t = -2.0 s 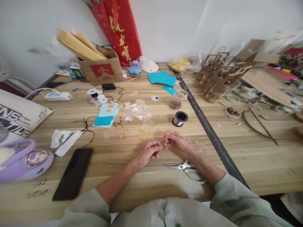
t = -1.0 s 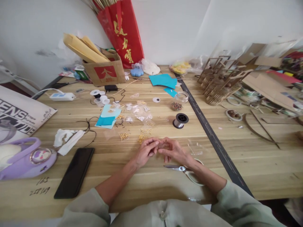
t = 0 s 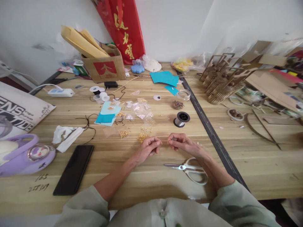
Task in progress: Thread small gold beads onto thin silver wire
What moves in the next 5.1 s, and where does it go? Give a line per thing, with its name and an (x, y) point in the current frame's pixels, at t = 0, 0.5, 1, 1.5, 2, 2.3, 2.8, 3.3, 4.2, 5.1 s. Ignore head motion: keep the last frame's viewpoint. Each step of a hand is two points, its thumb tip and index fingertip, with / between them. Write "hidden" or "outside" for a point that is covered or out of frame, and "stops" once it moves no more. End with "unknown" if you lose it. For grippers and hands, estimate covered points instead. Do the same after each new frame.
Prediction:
thin silver wire with gold beads: (164, 143) (162, 145) (162, 146) (162, 142) (161, 140) (160, 141) (160, 141) (161, 144) (160, 148) (162, 150)
left hand: (162, 142)/(161, 146) (162, 148)/(161, 152) (159, 147)/(161, 149) (159, 143)/(161, 145) (155, 142)/(155, 144) (155, 143)/(156, 143) (157, 142)/(157, 143) (158, 145)/(159, 145) (156, 149)/(157, 149) (158, 149)/(161, 148)
right hand: (169, 142)/(170, 146) (165, 146)/(165, 148) (167, 148)/(159, 148) (168, 142)/(168, 144) (168, 141)/(167, 143) (168, 141)/(167, 143) (168, 140)/(167, 142) (172, 139)/(168, 139) (173, 154)/(178, 159) (172, 155)/(176, 162)

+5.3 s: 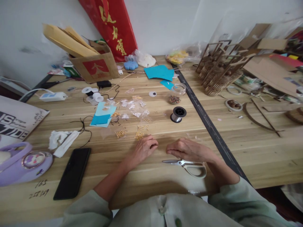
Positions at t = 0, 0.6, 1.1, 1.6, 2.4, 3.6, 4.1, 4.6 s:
thin silver wire with gold beads: (160, 148) (155, 144) (156, 143) (155, 145) (157, 139) (157, 146) stops
left hand: (156, 146)/(158, 148) (157, 143)/(155, 144) (158, 144)/(156, 145) (156, 142)/(155, 143) (154, 143)/(154, 138) (158, 147)/(155, 145) stops
right hand: (169, 151)/(173, 158) (167, 144)/(162, 133) (163, 144)/(154, 139) (169, 145)/(171, 147) (188, 137)/(187, 140) (157, 146)/(155, 147) (157, 146)/(157, 146) (158, 145)/(158, 147)

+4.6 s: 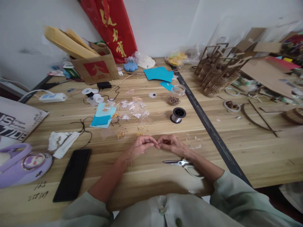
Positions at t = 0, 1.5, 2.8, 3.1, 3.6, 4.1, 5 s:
thin silver wire with gold beads: (159, 146) (161, 132) (165, 126) (165, 129) (161, 134) (162, 133) (164, 132)
left hand: (156, 144)/(157, 145) (150, 135)/(150, 136) (149, 133)/(148, 135) (151, 136)/(149, 138) (149, 139)/(151, 140) stops
right hand: (158, 146)/(158, 148) (176, 124)/(172, 122) (185, 119)/(183, 117) (183, 122)/(183, 122) (174, 133)/(171, 131) (175, 131)/(171, 129) (175, 129)/(175, 129)

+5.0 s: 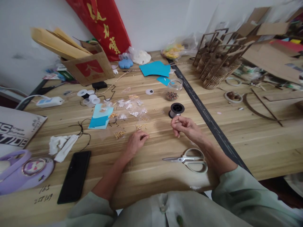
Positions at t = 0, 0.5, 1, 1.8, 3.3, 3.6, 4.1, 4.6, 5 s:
thin silver wire with gold beads: (162, 130) (162, 130) (161, 131) (157, 133) (151, 137) (151, 137) (152, 138) (154, 139) (155, 138)
right hand: (172, 126)/(173, 126) (174, 126)/(175, 127) (172, 127)/(173, 127) (167, 132)/(169, 134) (164, 146)/(159, 144) (165, 147)/(160, 146) (164, 149)/(162, 150) (161, 143)/(161, 146) (160, 142)/(161, 143)

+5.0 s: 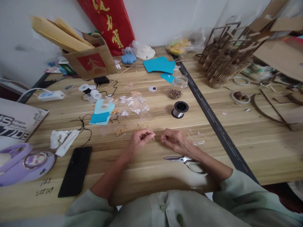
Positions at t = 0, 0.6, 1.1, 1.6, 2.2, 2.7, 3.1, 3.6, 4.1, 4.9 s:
right hand: (162, 141)/(163, 142) (158, 143)/(159, 143) (158, 143)/(157, 142) (158, 144)/(159, 146) (158, 146)/(159, 147) (158, 145)/(159, 147) (159, 142)/(158, 143) stops

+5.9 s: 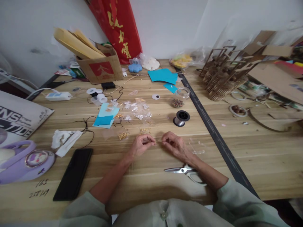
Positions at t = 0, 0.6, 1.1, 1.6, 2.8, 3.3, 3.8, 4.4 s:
right hand: (164, 143)/(163, 143) (163, 145)/(163, 147) (162, 147)/(161, 148) (162, 147)/(162, 148) (162, 147)/(162, 148) (162, 148)/(162, 149) (162, 149)/(161, 151) (161, 150)/(161, 152)

